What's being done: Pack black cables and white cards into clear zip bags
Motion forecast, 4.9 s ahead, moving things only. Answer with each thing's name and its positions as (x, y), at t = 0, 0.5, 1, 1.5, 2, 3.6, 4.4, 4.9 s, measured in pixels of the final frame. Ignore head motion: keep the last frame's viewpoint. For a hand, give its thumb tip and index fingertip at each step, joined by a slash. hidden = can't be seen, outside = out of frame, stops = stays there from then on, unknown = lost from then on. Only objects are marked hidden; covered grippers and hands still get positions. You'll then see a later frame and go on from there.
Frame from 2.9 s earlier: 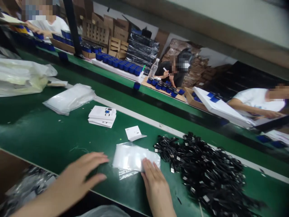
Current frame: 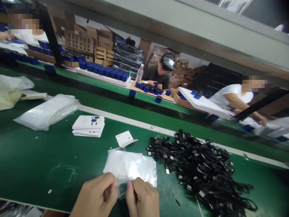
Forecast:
clear zip bag: (122, 186) (105, 174) (104, 173) (103, 173) (104, 173) (116, 165) (115, 167) (114, 169)
folded white card: (126, 139) (126, 139) (126, 138) (132, 136) (141, 140) (124, 173) (117, 170) (114, 168)
left hand: (114, 180)/(110, 196) (111, 180)/(104, 195) (109, 181)/(105, 195) (109, 182)/(105, 195) (111, 182)/(106, 196) (122, 181)/(124, 185) unknown
right hand: (132, 181)/(130, 195) (137, 146)/(131, 137) (135, 138)/(133, 138) (135, 137)/(135, 130) (140, 136)/(140, 132) (132, 184)/(127, 198) (148, 168)/(143, 164) (164, 154)/(161, 153)

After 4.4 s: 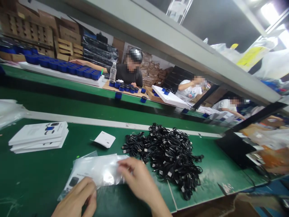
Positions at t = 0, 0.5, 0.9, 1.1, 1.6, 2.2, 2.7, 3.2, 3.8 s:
clear zip bag: (80, 179) (80, 181) (79, 183) (79, 183) (83, 179) (86, 192) (87, 206) (91, 213) outside
folded white card: (83, 182) (78, 181) (76, 183) (76, 182) (79, 176) (80, 188) (84, 207) outside outside
coiled black USB cable: hidden (136, 146) (98, 193) (96, 190) (99, 193) (92, 194) (93, 198) (94, 205) outside
right hand: (120, 168)/(115, 165) (136, 149)/(133, 149) (104, 200)/(97, 189) (102, 199)/(96, 196) (105, 206)/(94, 197) (98, 192)/(105, 199) (106, 203)/(111, 182) (111, 200)/(106, 196) (110, 201)/(113, 189)

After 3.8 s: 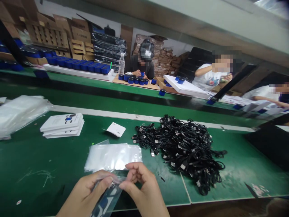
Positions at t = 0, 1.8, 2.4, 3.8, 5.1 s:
clear zip bag: (107, 198) (112, 194) (112, 202) hidden hidden
folded white card: (104, 204) (111, 201) (111, 208) hidden hidden
coiled black USB cable: (107, 197) (112, 194) (111, 205) hidden hidden
clear zip bag: hidden hidden hidden (121, 162) (112, 181)
left hand: (114, 176)/(118, 182) (113, 174)/(114, 187) (114, 183)/(113, 195) unknown
right hand: (120, 184)/(123, 174) (121, 178)/(119, 188) (118, 186)/(117, 193) (124, 172)/(118, 167) unknown

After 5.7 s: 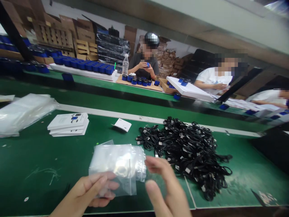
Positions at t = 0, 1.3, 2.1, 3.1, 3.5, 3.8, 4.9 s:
clear zip bag: (116, 180) (113, 180) (111, 179) (99, 170) (98, 170) (97, 171) (90, 148)
folded white card: (123, 125) (123, 125) (123, 125) (115, 129) (114, 129) (114, 128) (104, 174)
left hand: (113, 173)/(116, 175) (117, 180)/(111, 197) (105, 182)/(99, 195) (99, 173)/(96, 186) (99, 175)/(94, 188) (99, 176)/(94, 189) (90, 148)/(93, 154)
right hand: (143, 181)/(140, 166) (108, 192)/(117, 196) (118, 181)/(115, 190) (114, 121)/(116, 129) (103, 128)/(113, 130) (109, 126)/(114, 131) (116, 174)/(116, 188)

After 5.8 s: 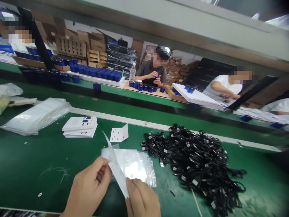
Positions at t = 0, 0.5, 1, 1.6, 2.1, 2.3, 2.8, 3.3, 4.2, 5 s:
clear zip bag: (110, 154) (115, 161) (110, 169) (107, 168) (110, 166) (110, 162) (119, 164) (122, 161) (121, 173) (122, 197)
folded white card: (112, 174) (118, 165) (108, 169) (104, 167) (107, 167) (109, 162) (117, 164) (121, 160) (119, 171) (116, 201)
coiled black USB cable: hidden hidden hidden (131, 170) (129, 178) (129, 180) (124, 170) (125, 173) (122, 173) (124, 197)
left hand: (110, 166)/(109, 171) (119, 183)/(122, 181) (120, 178)/(120, 183) (117, 177)/(118, 184) (120, 180)/(123, 178) (118, 178)/(120, 178) (121, 187)/(124, 192) (119, 171)/(122, 178) (124, 189)/(125, 196) (123, 173)/(122, 183)

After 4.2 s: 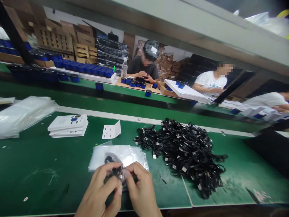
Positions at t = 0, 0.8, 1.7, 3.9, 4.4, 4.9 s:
clear zip bag: (114, 168) (114, 190) hidden (98, 207) hidden hidden
folded white card: (111, 166) (108, 195) hidden (96, 212) hidden hidden
coiled black USB cable: (115, 168) (117, 190) hidden (99, 210) hidden hidden
clear zip bag: hidden hidden hidden (130, 166) (132, 167) (124, 171)
left hand: (117, 183)/(118, 189) (115, 168)/(115, 178) unknown
right hand: (127, 171)/(123, 179) (132, 173)/(133, 185) unknown

